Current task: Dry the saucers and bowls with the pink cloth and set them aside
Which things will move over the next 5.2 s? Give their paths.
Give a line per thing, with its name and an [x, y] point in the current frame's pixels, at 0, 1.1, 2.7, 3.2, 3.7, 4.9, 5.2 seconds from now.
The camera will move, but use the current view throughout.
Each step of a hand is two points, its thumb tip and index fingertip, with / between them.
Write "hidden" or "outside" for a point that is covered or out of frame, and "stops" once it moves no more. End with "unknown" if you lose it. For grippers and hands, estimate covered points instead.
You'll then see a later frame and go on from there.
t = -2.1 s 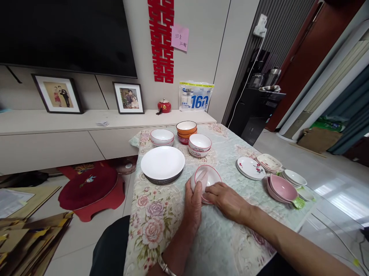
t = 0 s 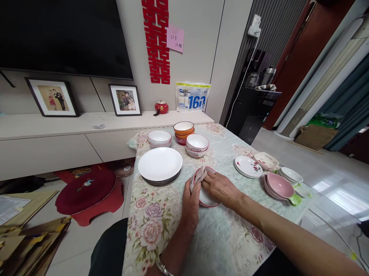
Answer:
white bowl with red rim and print: [206, 189] [202, 182] [211, 191] [210, 186] [211, 202] [205, 191] [209, 192]
pink cloth: [199, 176] [212, 167] [200, 168] [200, 176] [201, 185] [201, 171] [203, 171]
left hand: [198, 181]/[197, 173] [195, 181]/[188, 175] [196, 184]/[195, 178] [201, 184]/[201, 177] [206, 188]/[197, 173] [203, 189]/[191, 173] [201, 187]/[192, 175]
right hand: [205, 186]/[201, 187] [215, 166]/[210, 163] [217, 166]/[210, 166] [215, 177]/[214, 169] [211, 184]/[196, 183] [214, 182]/[204, 176] [214, 188]/[212, 182]

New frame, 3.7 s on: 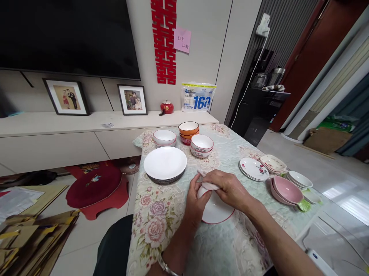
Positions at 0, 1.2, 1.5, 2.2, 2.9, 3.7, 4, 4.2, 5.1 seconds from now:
white bowl with red rim and print: [216, 204] [210, 192] [213, 193] [210, 191] [209, 191] [213, 186] [215, 188] [220, 193] [218, 188]
pink cloth: [205, 186] [206, 171] [207, 172] [210, 172] [207, 169] [232, 187] [234, 193] hidden hidden
left hand: [210, 189]/[201, 174] [208, 190]/[195, 174] [206, 188]/[196, 176] [206, 190]/[195, 174] [208, 190]/[198, 174] [200, 182]/[203, 178] [203, 181]/[206, 178] [205, 180]/[213, 179] [211, 187]/[206, 186]
right hand: [216, 185]/[201, 183] [219, 184]/[209, 177] [219, 189]/[217, 184] [220, 184]/[212, 177] [221, 182]/[210, 174] [231, 175]/[225, 169] [232, 175]/[221, 172] [233, 174]/[221, 174] [233, 178]/[225, 173]

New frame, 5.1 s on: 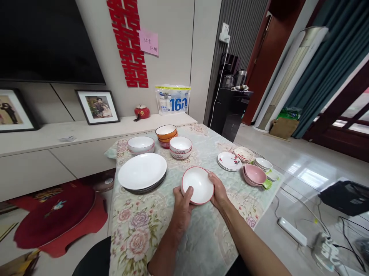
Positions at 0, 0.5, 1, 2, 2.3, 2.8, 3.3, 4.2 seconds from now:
white bowl with red rim and print: [197, 186] [193, 184] [188, 189] [188, 186] [188, 183] stops
pink cloth: hidden hidden [192, 174] [190, 186] [188, 190] [190, 189] [190, 183] [192, 184]
left hand: [190, 186]/[186, 186] [189, 186]/[179, 177] [182, 185]/[182, 178] [179, 183]/[176, 179] [178, 184]/[176, 178] [180, 183]/[175, 178] [178, 183]/[175, 178] [175, 183]/[176, 179]
right hand: [209, 173]/[203, 170] [207, 176]/[202, 183] [192, 187]/[186, 183] [197, 201]/[195, 205] [188, 205]/[185, 203] [192, 202]/[193, 205] [196, 198]/[196, 204] [202, 201]/[192, 191]

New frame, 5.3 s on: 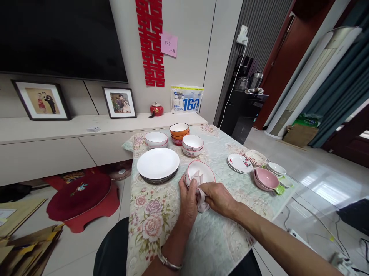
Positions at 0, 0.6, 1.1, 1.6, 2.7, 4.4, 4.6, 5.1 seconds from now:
pink cloth: [201, 195] [203, 194] [203, 185] [203, 185] [202, 195] [212, 169] [210, 171] [213, 167]
right hand: [208, 197]/[203, 198] [209, 197]/[205, 200] [212, 189]/[211, 195] [212, 192]/[207, 197] [207, 200]/[201, 203] [216, 161]/[210, 161] [212, 162]/[209, 161] [205, 169]/[208, 163]

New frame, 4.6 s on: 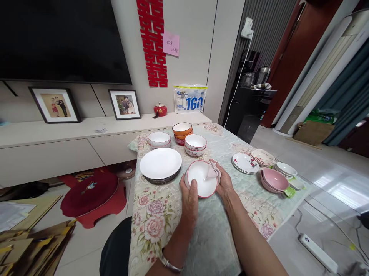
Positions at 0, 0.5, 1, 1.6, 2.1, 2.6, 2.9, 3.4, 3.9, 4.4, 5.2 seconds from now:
white bowl with red rim and print: [201, 179] [205, 182] [201, 188] [199, 186] [200, 184] [202, 186] [201, 184] [203, 183] [200, 184] [204, 186] [206, 184]
pink cloth: [213, 172] [215, 167] [209, 171] [207, 179] [211, 170] [209, 181] [211, 173] [216, 175] [212, 171] [214, 179] [218, 175]
left hand: [192, 179]/[186, 173] [204, 182]/[194, 172] [199, 184]/[188, 170] [198, 188]/[188, 169] [198, 183]/[183, 169] [206, 192]/[194, 168] [202, 190]/[189, 170] [205, 190]/[192, 169] [199, 186]/[187, 170] [207, 192]/[194, 168] [206, 191]/[194, 170]
right hand: [215, 162]/[211, 161] [207, 169]/[210, 163] [205, 176]/[202, 168] [205, 180]/[201, 169] [203, 176]/[203, 169] [208, 177]/[204, 169] [206, 176]/[203, 170] [213, 175]/[210, 167] [204, 179]/[202, 172] [212, 176]/[209, 168] [214, 176]/[212, 169]

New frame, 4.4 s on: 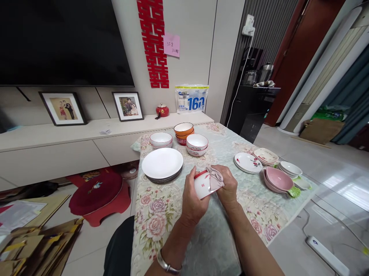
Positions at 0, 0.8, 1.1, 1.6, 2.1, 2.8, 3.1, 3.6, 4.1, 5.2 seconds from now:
white bowl with red rim and print: [205, 185] [207, 183] [206, 186] [209, 187] [211, 194] [213, 194] [214, 193] [213, 193] [212, 193] [206, 186]
pink cloth: [215, 179] [220, 174] [216, 180] [222, 179] [209, 182] [209, 174] [211, 174] [212, 173] [212, 173] [221, 189]
left hand: [208, 191]/[195, 167] [207, 190]/[195, 169] [208, 193]/[196, 168] [204, 194]/[195, 169] [209, 197]/[198, 170] [209, 200]/[198, 171] [210, 201]/[199, 171] [208, 197]/[199, 170] [208, 197]/[197, 170] [200, 191]/[191, 169]
right hand: [214, 175]/[210, 168] [215, 176]/[213, 168] [214, 177]/[211, 170] [224, 184]/[213, 175] [209, 182]/[198, 171] [215, 182]/[202, 166] [219, 181]/[208, 167] [217, 178]/[207, 167] [216, 176]/[208, 167] [220, 181]/[215, 171]

